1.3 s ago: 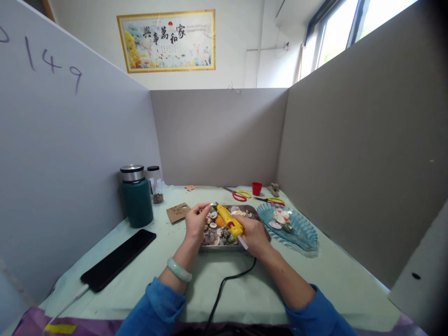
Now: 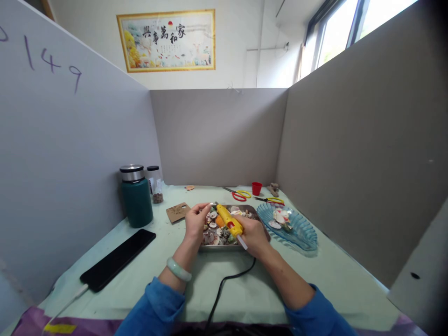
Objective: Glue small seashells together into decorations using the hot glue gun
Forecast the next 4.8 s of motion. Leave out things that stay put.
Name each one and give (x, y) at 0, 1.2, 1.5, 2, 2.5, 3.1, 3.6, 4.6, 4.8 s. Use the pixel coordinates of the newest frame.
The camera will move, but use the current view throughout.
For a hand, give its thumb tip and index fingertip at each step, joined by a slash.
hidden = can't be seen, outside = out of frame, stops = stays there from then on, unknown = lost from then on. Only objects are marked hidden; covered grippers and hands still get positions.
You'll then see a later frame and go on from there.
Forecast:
yellow hot glue gun: (230, 221) (229, 222) (229, 222) (229, 223) (229, 222) (240, 201) (240, 200) (237, 201) (237, 202)
small seashell decoration: (212, 204) (212, 205) (212, 205) (212, 205) (212, 205) (215, 207) (221, 209) stops
left hand: (212, 205)/(210, 206) (213, 205)/(211, 205) (213, 205)/(211, 205) (212, 205)/(210, 205) (213, 205)/(211, 205) (216, 205)/(215, 205) (222, 208)/(221, 208) stops
right hand: (235, 229)/(228, 221) (234, 230)/(227, 223) (235, 229)/(228, 222) (234, 229)/(227, 224) (233, 230)/(226, 224) (225, 209)/(228, 205) (225, 206)/(230, 201) (226, 210)/(228, 205) (228, 210)/(230, 205)

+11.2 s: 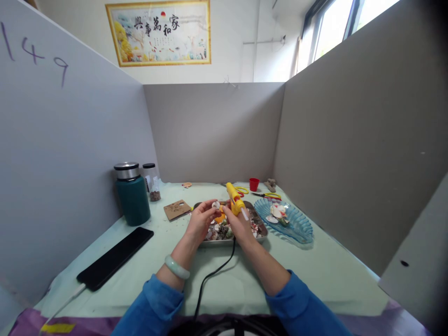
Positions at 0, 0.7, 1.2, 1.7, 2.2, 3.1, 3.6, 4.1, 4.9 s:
yellow hot glue gun: (235, 199) (237, 198) (234, 198) (236, 198) (234, 198) (239, 199) (242, 200) (244, 203) (242, 199)
small seashell decoration: (216, 205) (221, 208) (222, 208) (222, 208) (223, 209) (233, 204) (258, 214) (285, 226) (285, 226)
left hand: (218, 208)/(217, 201) (221, 210)/(222, 203) (226, 214)/(224, 204) (225, 210)/(225, 206) (223, 207)/(222, 206) (237, 207)/(236, 198) unknown

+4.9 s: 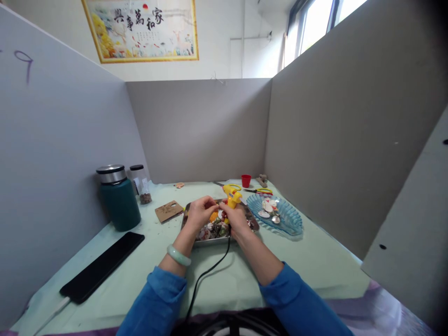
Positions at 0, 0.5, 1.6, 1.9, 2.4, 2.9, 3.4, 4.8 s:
left hand: (219, 206)/(216, 207) (219, 205)/(223, 205) (215, 216)/(212, 218) (214, 212)/(212, 213) (214, 210)/(212, 211) (213, 214)/(213, 220) (212, 226)/(216, 226) (215, 205)/(214, 207)
right hand: (220, 204)/(223, 201) (221, 204)/(224, 201) (213, 212)/(214, 208) (215, 208)/(217, 205) (215, 206)/(219, 205) (217, 206)/(221, 205) unknown

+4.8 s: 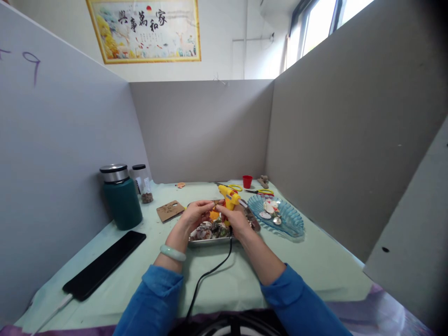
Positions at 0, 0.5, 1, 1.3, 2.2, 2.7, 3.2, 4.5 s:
yellow hot glue gun: (230, 197) (230, 196) (232, 195) (229, 196) (221, 200) stops
tiny white seashell: (214, 203) (214, 204) (216, 203) (208, 199) (201, 193) stops
left hand: (217, 205)/(216, 207) (217, 205)/(216, 205) (217, 205)/(216, 205) (210, 200)/(208, 199) (202, 194)/(200, 194) stops
right hand: (217, 205)/(220, 204) (218, 205)/(222, 201) (220, 203)/(224, 198) (220, 199)/(220, 204) (213, 206)/(213, 215) (212, 207)/(211, 216) (212, 207)/(210, 211) (213, 207)/(210, 212)

